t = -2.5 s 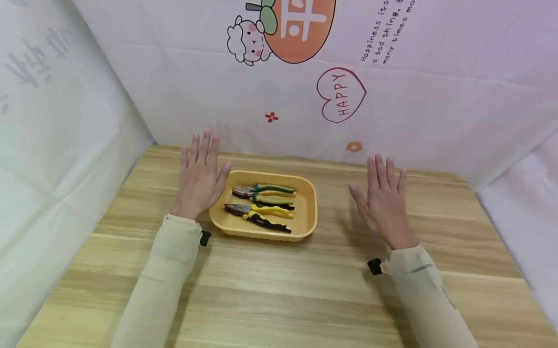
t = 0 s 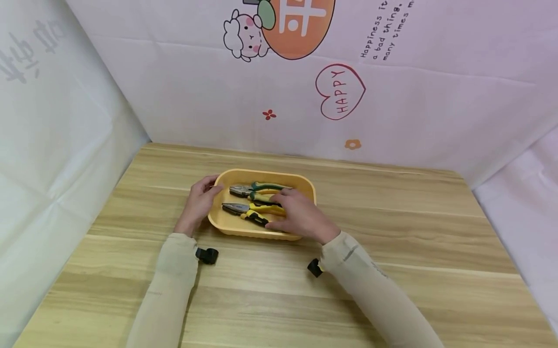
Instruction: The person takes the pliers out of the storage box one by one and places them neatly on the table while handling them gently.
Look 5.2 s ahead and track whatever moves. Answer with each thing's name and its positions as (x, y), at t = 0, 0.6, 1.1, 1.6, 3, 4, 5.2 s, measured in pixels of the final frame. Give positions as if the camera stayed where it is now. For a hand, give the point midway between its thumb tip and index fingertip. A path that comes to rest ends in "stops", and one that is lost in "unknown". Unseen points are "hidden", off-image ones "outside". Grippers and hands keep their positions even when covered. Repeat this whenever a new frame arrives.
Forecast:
yellow and black needle-nose pliers: (252, 211) (251, 211) (251, 211) (252, 211) (318, 181) (335, 193) (332, 200)
right hand: (273, 214) (270, 217) (269, 217) (271, 215) (328, 193) (344, 203) (337, 214)

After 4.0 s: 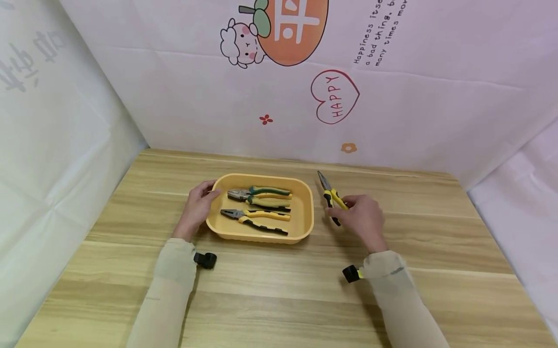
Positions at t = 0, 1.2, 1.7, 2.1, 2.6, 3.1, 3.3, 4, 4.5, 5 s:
right hand: (340, 205) (334, 216) (332, 216) (332, 217) (332, 217) (336, 206) (338, 200) (325, 193) (299, 196) (276, 209)

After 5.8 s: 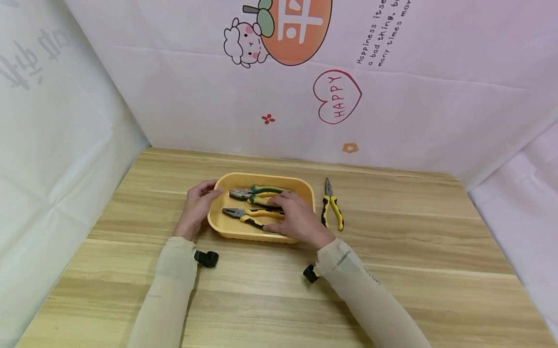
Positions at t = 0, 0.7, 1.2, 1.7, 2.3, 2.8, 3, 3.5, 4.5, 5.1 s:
yellow and black combination pliers: (253, 217) (253, 217) (253, 218) (254, 218) (253, 219) (255, 219) (255, 219) (256, 217) (260, 207) (275, 201)
right hand: (271, 216) (270, 219) (269, 222) (268, 223) (268, 223) (268, 222) (268, 222) (268, 221) (274, 213) (288, 209)

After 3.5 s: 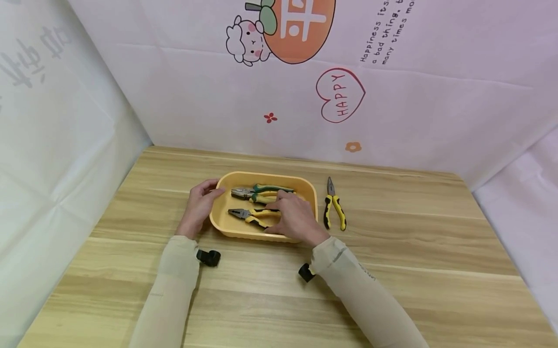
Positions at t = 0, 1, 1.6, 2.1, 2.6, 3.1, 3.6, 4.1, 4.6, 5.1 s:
yellow and black combination pliers: (258, 217) (262, 206) (277, 200) (295, 194) (322, 193) (337, 194) (350, 194) (358, 196) (358, 199) (357, 201)
right hand: (270, 220) (276, 213) (290, 209) (308, 203) (330, 201) (343, 200) (357, 199) (363, 202) (364, 204) (364, 206)

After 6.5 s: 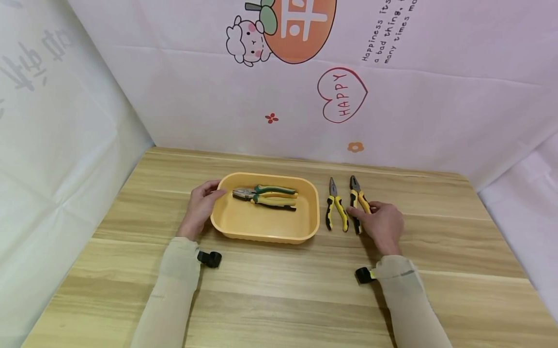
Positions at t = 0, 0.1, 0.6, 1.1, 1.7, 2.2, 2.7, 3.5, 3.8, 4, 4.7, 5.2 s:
right hand: (365, 207) (365, 207) (364, 207) (368, 204) (366, 200) (351, 198) (338, 202) (311, 201) (298, 197) (288, 195) (271, 197) (269, 198)

